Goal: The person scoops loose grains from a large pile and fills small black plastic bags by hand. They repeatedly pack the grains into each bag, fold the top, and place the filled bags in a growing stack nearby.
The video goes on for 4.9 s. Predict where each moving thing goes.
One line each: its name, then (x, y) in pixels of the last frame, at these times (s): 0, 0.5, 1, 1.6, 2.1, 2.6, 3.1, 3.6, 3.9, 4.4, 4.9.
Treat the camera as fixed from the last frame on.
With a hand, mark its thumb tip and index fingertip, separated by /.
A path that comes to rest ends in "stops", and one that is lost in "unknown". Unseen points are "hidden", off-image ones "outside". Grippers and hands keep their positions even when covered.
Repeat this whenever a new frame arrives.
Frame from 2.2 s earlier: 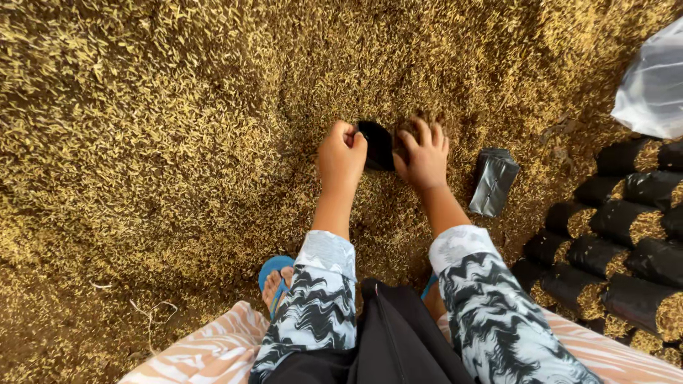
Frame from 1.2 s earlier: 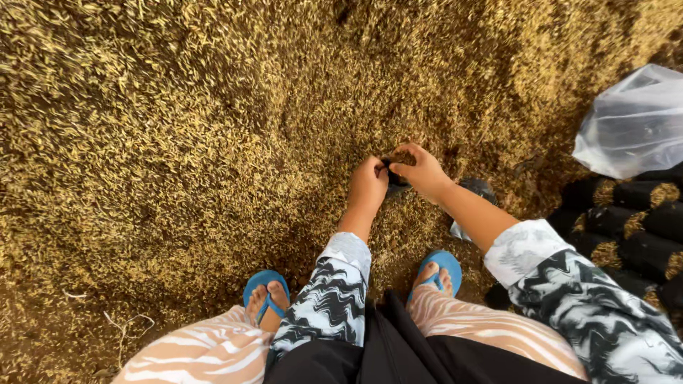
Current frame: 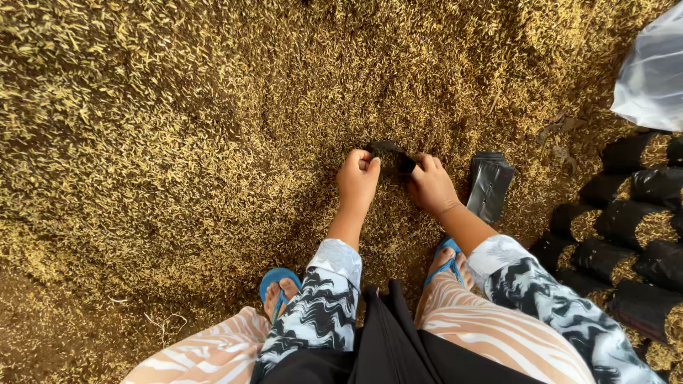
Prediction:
small black plastic bag: (391, 160) (380, 161) (384, 160) (375, 145) (401, 172) (402, 174) (409, 174) stops
left hand: (378, 160)/(371, 159) (379, 169)/(369, 159) (370, 158)/(364, 157) (351, 144)/(352, 144) (385, 163)/(384, 166) (393, 181)/(380, 167) (395, 179)/(385, 170) (396, 167)/(391, 168) (398, 165)/(395, 167) (397, 167)/(392, 170) (391, 180)/(386, 181)
right hand: (409, 179)/(410, 164) (389, 158)/(388, 150) (402, 176)/(404, 166) (402, 170)/(396, 155) (419, 167)/(422, 157) (425, 167)/(431, 161) (436, 163)/(427, 143) (431, 159)/(427, 155) (417, 184)/(420, 177) (448, 157)/(451, 151) (445, 185)/(427, 174)

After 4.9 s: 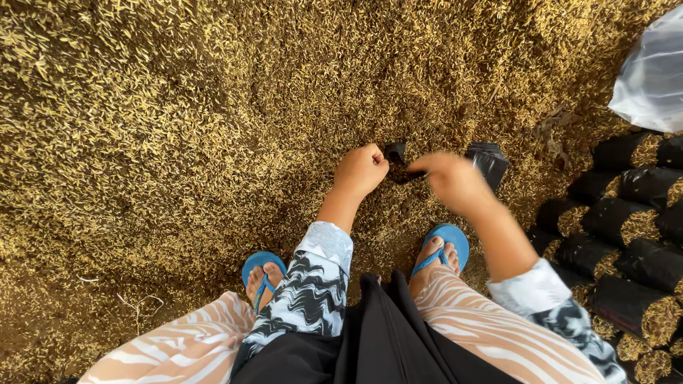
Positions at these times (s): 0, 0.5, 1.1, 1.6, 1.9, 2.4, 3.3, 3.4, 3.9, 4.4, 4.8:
left hand: (385, 165)/(380, 167) (407, 174)/(403, 177) (388, 162)/(384, 163) (394, 149)/(392, 146) (388, 173)/(381, 172) (398, 153)/(391, 133) (396, 165)/(377, 171) (394, 163)/(380, 168) (395, 170)/(381, 181) (393, 175)/(382, 185) (387, 173)/(381, 183)
right hand: (441, 174)/(424, 161) (416, 193)/(408, 175) (412, 189)/(393, 172) (418, 166)/(428, 157) (416, 162)/(428, 149) (416, 172)/(415, 160) (413, 160)/(428, 150) (418, 159)/(429, 148) (421, 168)/(424, 144) (438, 144)/(437, 140) (415, 156)/(408, 149)

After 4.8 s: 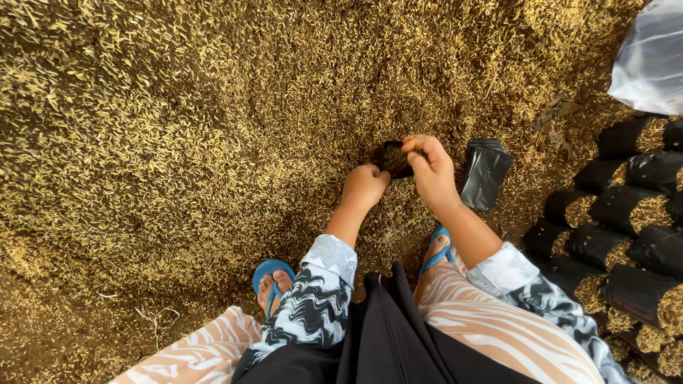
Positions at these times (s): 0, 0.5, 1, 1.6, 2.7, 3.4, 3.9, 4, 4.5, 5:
left hand: (387, 176)/(382, 185) (383, 176)/(381, 185) (382, 178)/(380, 186) (383, 178)/(380, 187) (383, 173)/(377, 180) (387, 171)/(376, 173) (393, 147)/(385, 145) (393, 147)/(385, 144) (392, 166)/(378, 149) (384, 172)/(374, 156)
right hand: (413, 157)/(405, 150) (416, 149)/(407, 143) (422, 152)/(423, 146) (437, 107)/(444, 82) (405, 160)/(399, 145) (415, 177)/(398, 157) (404, 151)/(413, 146) (405, 151)/(414, 145) (403, 167)/(417, 153) (418, 168)/(418, 149)

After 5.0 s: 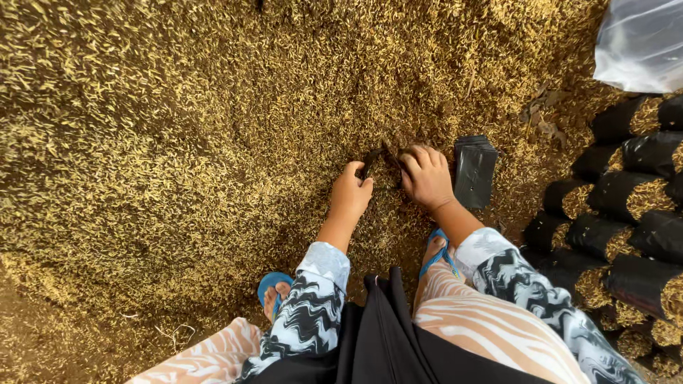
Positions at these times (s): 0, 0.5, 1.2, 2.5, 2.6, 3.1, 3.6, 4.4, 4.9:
left hand: (371, 179)/(361, 165) (375, 179)/(366, 189) (367, 177)/(361, 186) (372, 180)/(367, 193) (373, 180)/(367, 195) (375, 181)/(367, 190) (371, 182)/(364, 192) (375, 158)/(368, 156) (381, 172)/(367, 154)
right hand: (403, 172)/(401, 154) (408, 144)/(404, 145) (389, 200)/(373, 169) (413, 98)/(404, 72) (414, 99)/(406, 81) (384, 173)/(377, 158) (398, 204)/(373, 172) (386, 158)/(391, 145) (393, 179)/(408, 160)

